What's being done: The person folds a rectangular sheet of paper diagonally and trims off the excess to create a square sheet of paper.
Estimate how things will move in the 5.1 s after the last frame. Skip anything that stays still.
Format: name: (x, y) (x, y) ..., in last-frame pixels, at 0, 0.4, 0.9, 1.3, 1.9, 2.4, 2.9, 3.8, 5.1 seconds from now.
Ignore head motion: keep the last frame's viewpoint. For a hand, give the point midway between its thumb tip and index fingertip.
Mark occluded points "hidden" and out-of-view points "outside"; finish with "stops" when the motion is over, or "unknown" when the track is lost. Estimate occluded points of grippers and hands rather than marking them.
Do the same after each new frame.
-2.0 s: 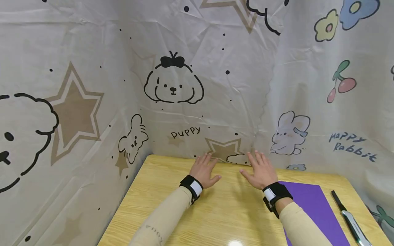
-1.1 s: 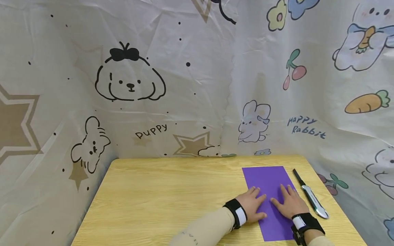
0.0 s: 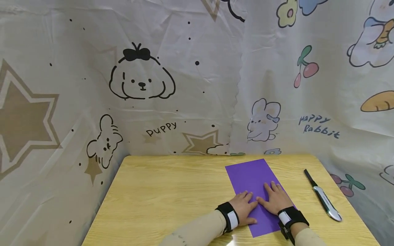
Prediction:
purple sheet of paper: (259, 195) (228, 192) (204, 198) (197, 196) (197, 195) (195, 194) (196, 192) (193, 189) (195, 187)
left hand: (251, 208) (223, 205) (203, 207) (197, 205) (197, 210) (197, 207) (185, 199) (180, 198) (193, 189)
right hand: (254, 188) (226, 186) (203, 190) (197, 200) (201, 209) (201, 207) (205, 203) (211, 188) (195, 197)

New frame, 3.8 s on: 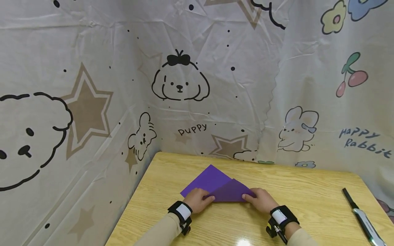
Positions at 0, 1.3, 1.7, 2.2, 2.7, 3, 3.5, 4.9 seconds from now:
left hand: (206, 197) (218, 190) (221, 193) (218, 191) (219, 194) stops
right hand: (237, 193) (220, 199) (223, 200) (226, 201) (225, 202) (225, 202) (224, 202) (234, 200)

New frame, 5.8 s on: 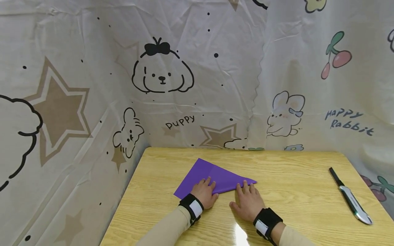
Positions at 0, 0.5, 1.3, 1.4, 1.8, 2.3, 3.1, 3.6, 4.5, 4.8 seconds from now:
left hand: (212, 186) (211, 185) (227, 193) (227, 193) (225, 193) (220, 194) (216, 190) stops
right hand: (229, 191) (228, 189) (227, 189) (227, 189) (227, 191) (221, 196) (216, 193) (216, 190) (231, 187) (237, 186)

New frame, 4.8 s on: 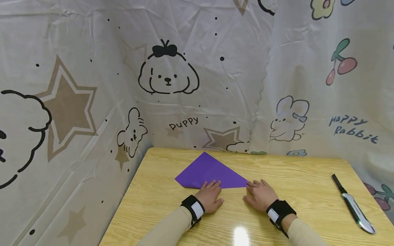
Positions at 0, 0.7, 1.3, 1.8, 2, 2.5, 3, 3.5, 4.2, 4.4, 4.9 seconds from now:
left hand: (217, 191) (217, 192) (218, 193) (220, 193) (219, 192) (215, 193) (210, 194) (207, 195) (200, 195) (199, 195) (196, 191)
right hand: (239, 189) (247, 190) (222, 191) (220, 191) stops

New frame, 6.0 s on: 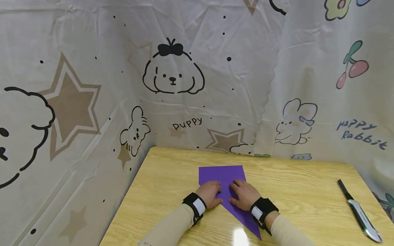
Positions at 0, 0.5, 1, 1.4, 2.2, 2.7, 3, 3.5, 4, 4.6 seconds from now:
purple sheet of paper: (227, 190) (228, 192) (227, 191) (227, 191) (234, 188) (230, 180) (227, 177) stops
left hand: (216, 193) (216, 184) (214, 180) (213, 179) (214, 176) (198, 163) (202, 166) (198, 163) (201, 164) (202, 163)
right hand: (224, 189) (228, 188) (227, 182) (227, 180) (238, 177) (233, 168) (232, 165) stops

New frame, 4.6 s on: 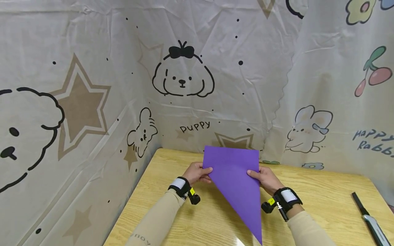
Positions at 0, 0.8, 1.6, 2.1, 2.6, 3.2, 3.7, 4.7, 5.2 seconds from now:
purple sheet of paper: (236, 181) (239, 184) (244, 180) (245, 189) (233, 175) (235, 174) stops
left hand: (209, 167) (211, 170) (208, 166) (210, 172) (220, 167) (224, 171) (228, 170) (229, 173) (226, 172)

